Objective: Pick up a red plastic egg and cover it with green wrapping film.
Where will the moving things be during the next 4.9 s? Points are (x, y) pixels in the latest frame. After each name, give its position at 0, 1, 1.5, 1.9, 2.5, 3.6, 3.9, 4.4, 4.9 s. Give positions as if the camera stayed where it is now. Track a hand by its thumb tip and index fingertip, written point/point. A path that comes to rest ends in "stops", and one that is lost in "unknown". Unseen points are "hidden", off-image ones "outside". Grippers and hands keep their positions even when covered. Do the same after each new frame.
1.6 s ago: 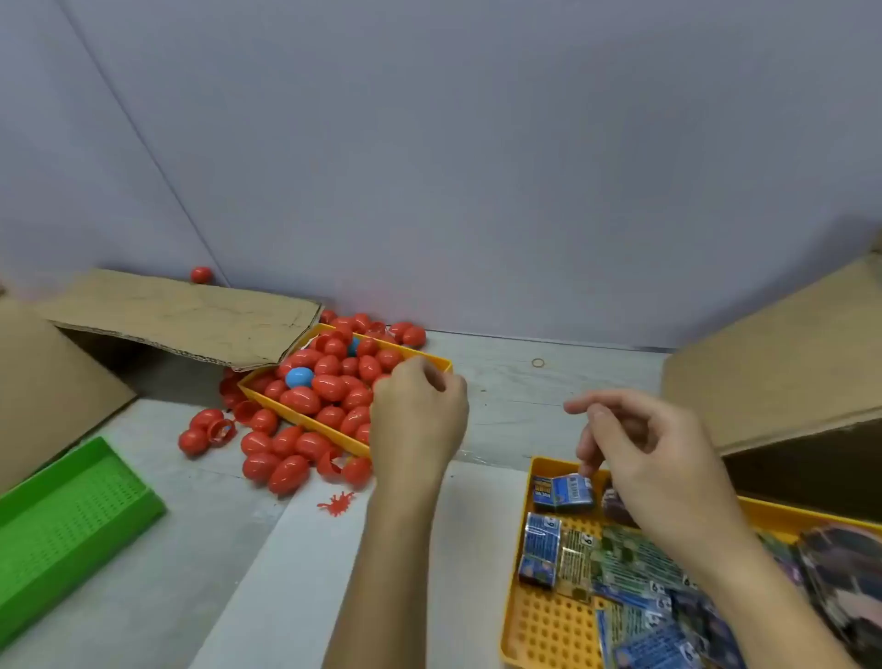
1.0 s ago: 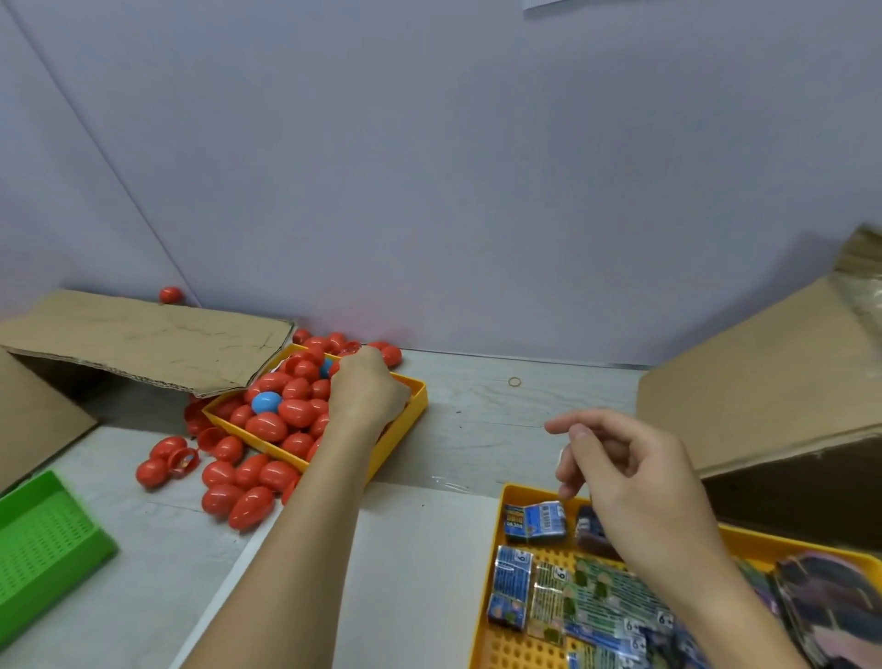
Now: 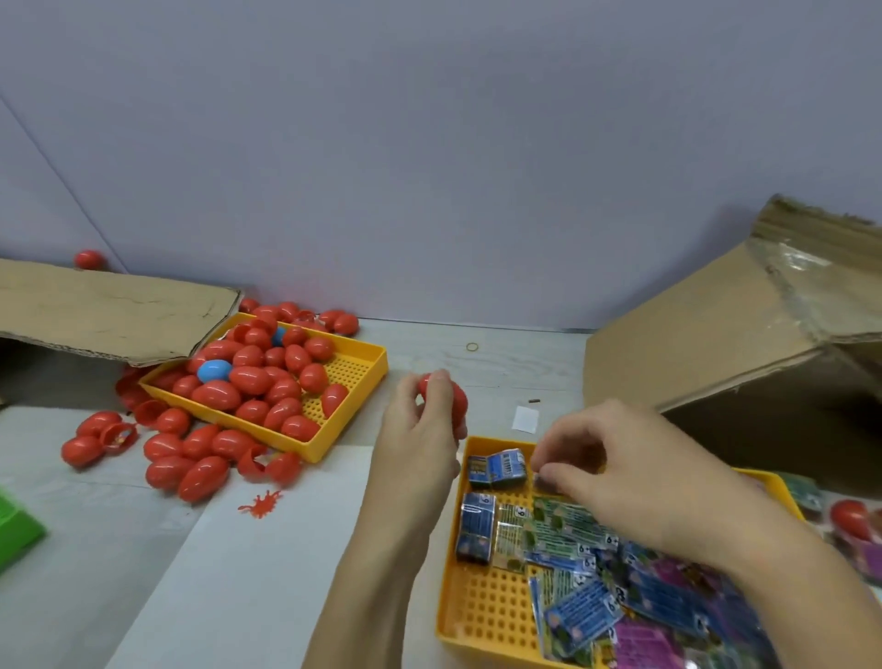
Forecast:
red plastic egg: (449, 400) (484, 390) (499, 395) (493, 387) (498, 388) (504, 404) (497, 402) (503, 410) (506, 419)
green wrapping film sleeve: (569, 521) (569, 521) (569, 521) (569, 521) (569, 521) (571, 523) (568, 508) (573, 511) (576, 484)
left hand: (442, 372)/(466, 404) (478, 364)/(510, 374) (495, 366)/(528, 359) (491, 366)/(517, 366) (495, 363)/(513, 353) (541, 397)/(520, 369) (533, 396)/(520, 370) (538, 404)/(535, 380) (538, 429)/(554, 408)
right hand: (533, 458)/(529, 475) (555, 482)/(556, 500) (558, 476)/(552, 491) (560, 475)/(553, 494) (568, 470)/(556, 480) (566, 553)/(568, 521) (570, 528)/(564, 482) (577, 497)/(573, 481) (581, 477)/(581, 472)

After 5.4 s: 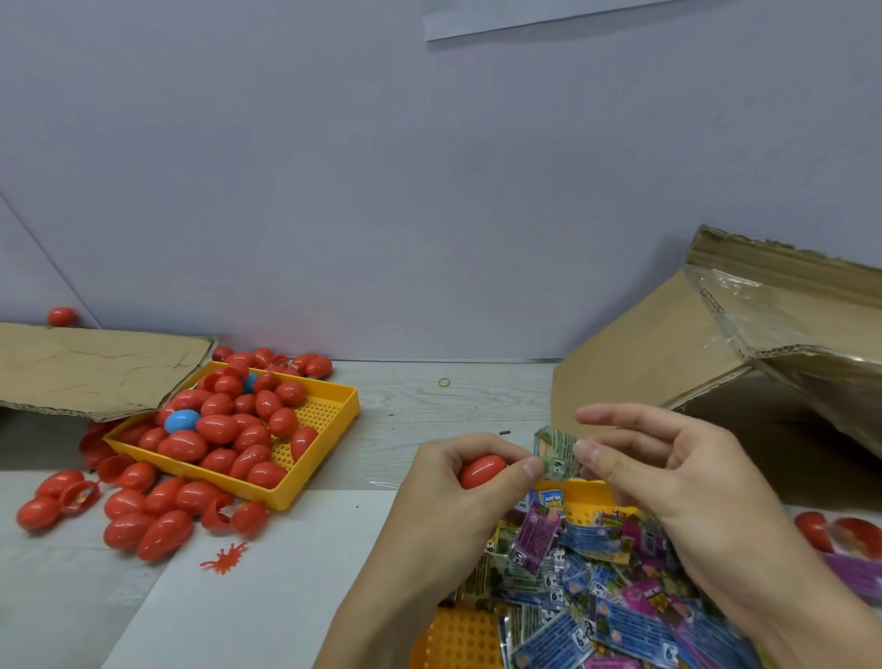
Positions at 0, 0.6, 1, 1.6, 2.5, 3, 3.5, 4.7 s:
red plastic egg: (484, 472) (487, 477) (488, 476) (491, 468) (476, 456) (491, 463) (479, 458) (506, 437)
green wrapping film sleeve: (557, 452) (557, 466) (556, 475) (556, 459) (544, 450) (562, 454) (550, 444) (574, 439)
left hand: (554, 460)/(548, 469) (555, 469)/(548, 464) (543, 466)/(545, 469) (548, 463)/(557, 449) (525, 431)/(535, 430) (548, 438)/(551, 433) (535, 435)/(538, 426) (527, 434)/(537, 418)
right hand: (587, 457)/(572, 402) (575, 459)/(561, 402) (563, 463)/(552, 405) (575, 427)/(562, 390) (553, 431)/(550, 411) (570, 418)/(542, 455) (565, 446)/(539, 438) (590, 419)/(572, 397)

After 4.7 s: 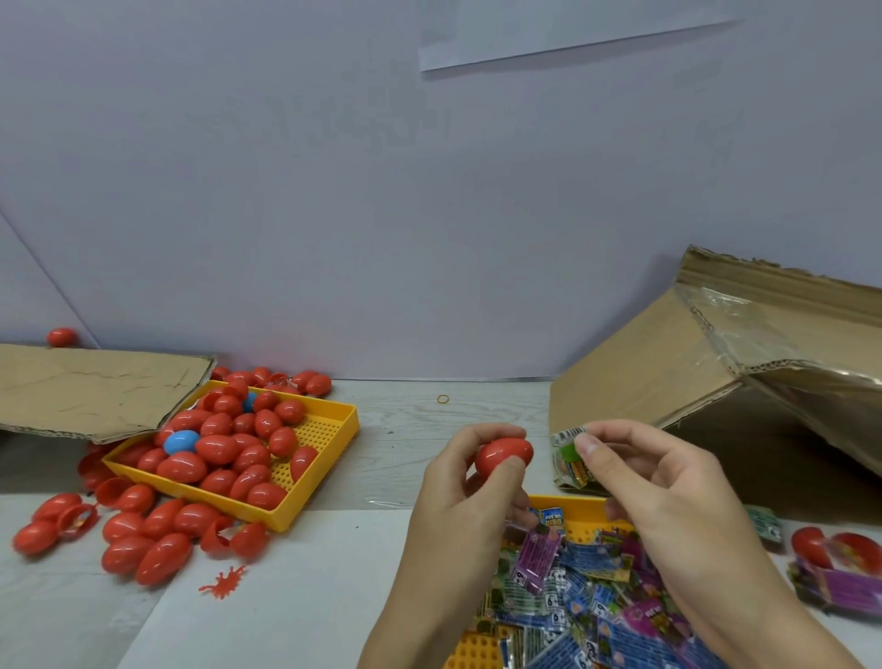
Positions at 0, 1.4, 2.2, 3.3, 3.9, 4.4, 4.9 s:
red plastic egg: (504, 457) (530, 464) (527, 461) (520, 458) (529, 467) (529, 452) (527, 452)
green wrapping film sleeve: (572, 459) (553, 453) (545, 448) (532, 444) (534, 454) (542, 446) (540, 442)
left hand: (526, 454)/(535, 437) (569, 484)/(550, 447) (564, 473)/(558, 448) (544, 434)/(543, 443) (516, 432)/(553, 447) (538, 443)/(543, 437) (546, 447)/(541, 428)
right hand: (587, 439)/(569, 417) (570, 463)/(555, 423) (552, 467)/(542, 432) (510, 502)/(530, 403) (511, 496)/(531, 406) (525, 487)/(547, 394) (528, 487)/(548, 398)

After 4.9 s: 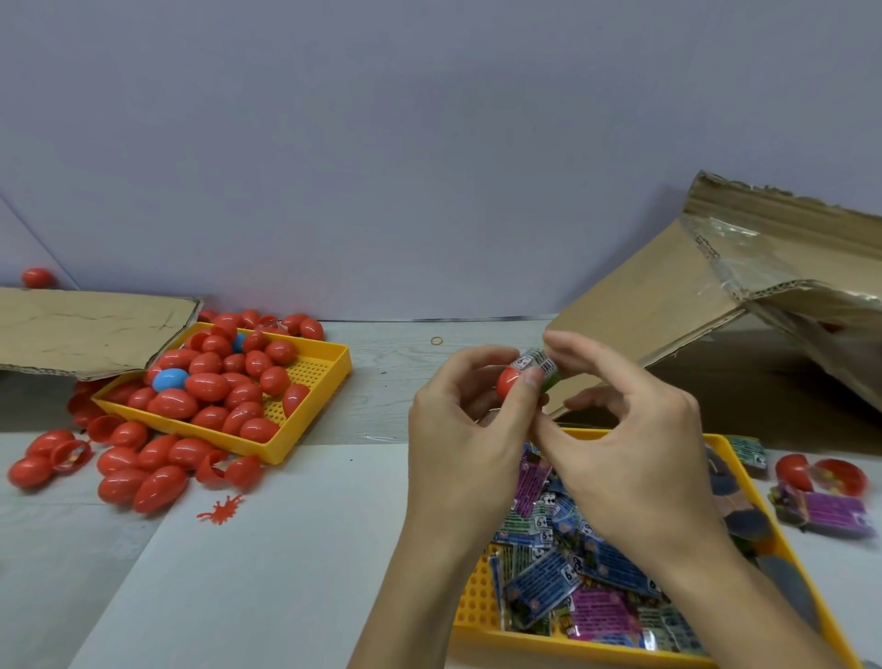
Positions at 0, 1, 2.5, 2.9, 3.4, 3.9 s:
red plastic egg: (521, 378) (529, 375) (530, 375) (535, 383) (540, 390) (537, 393)
green wrapping film sleeve: (535, 368) (534, 368) (542, 366) (551, 376) (558, 383) (558, 387)
left hand: (540, 373)/(536, 355) (526, 364)/(540, 360) (550, 374)/(532, 360) (570, 387)/(535, 354) (582, 411)/(556, 368) (574, 417)/(558, 371)
right hand: (521, 411)/(544, 324) (522, 407)/(544, 331) (534, 408)/(545, 339) (574, 377)/(555, 373) (577, 375)/(548, 384) (572, 379)/(542, 392)

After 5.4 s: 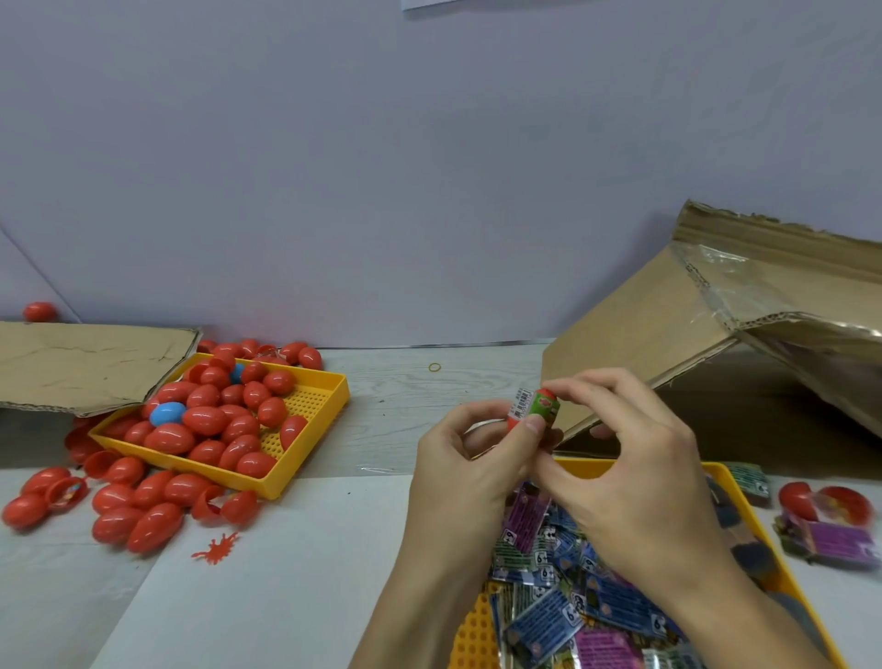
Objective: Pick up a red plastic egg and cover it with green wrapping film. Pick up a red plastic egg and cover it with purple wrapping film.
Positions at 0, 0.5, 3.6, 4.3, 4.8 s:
red plastic egg: hidden hidden hidden (523, 426) (530, 396)
left hand: (543, 423)/(523, 407) (513, 399)/(559, 428) (338, 346)/(332, 334) (521, 378)/(535, 417) (519, 401)/(518, 388)
right hand: (525, 445)/(535, 384) (511, 453)/(517, 388) (536, 432)/(522, 427) (540, 425)/(524, 398) (553, 412)/(534, 385)

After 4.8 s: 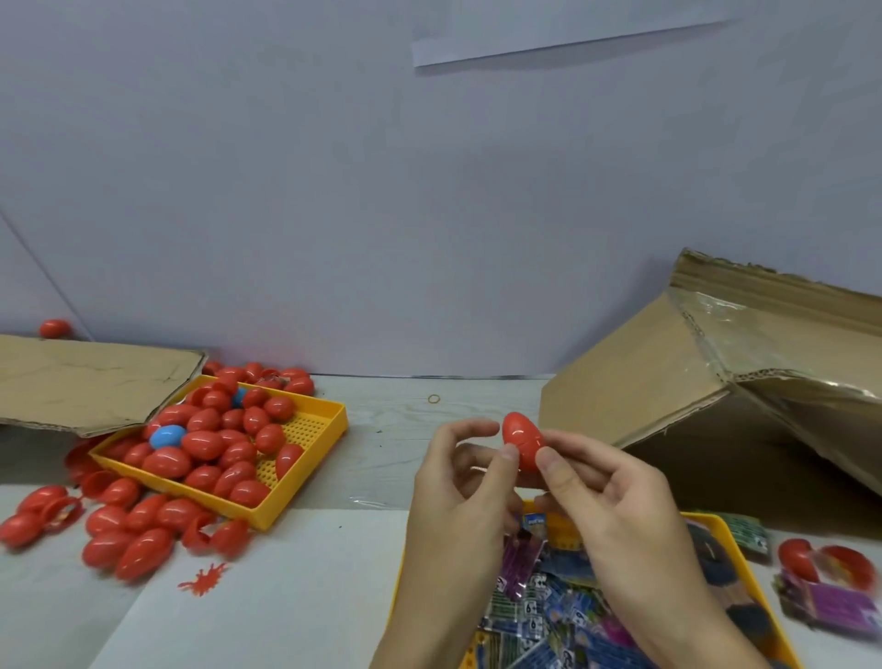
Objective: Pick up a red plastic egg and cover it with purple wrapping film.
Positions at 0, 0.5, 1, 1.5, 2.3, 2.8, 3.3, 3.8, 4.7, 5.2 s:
red plastic egg: (522, 440) (521, 430) (515, 444) (522, 433) (491, 431) (468, 438) (448, 442) (448, 441) (452, 458) (477, 476)
purple wrapping film sleeve: (518, 564) (518, 564) (518, 564) (518, 564) (518, 564) (518, 564) (513, 569) (510, 547) (535, 483) (540, 498)
left hand: (512, 444)/(511, 430) (528, 449)/(514, 389) (530, 457)/(524, 420) (515, 447)/(526, 400) (488, 432)/(500, 397) (463, 430)/(494, 406) (474, 440)/(452, 407) (462, 438)/(461, 408) (466, 448)/(469, 430) (526, 458)/(519, 460)
right hand: (543, 459)/(527, 429) (529, 468)/(525, 421) (532, 478)/(515, 431) (532, 469)/(531, 422) (554, 453)/(538, 421) (556, 446)/(537, 425) (495, 532)/(512, 518) (514, 505)/(510, 536) (545, 468)/(530, 456) (545, 476)/(535, 465)

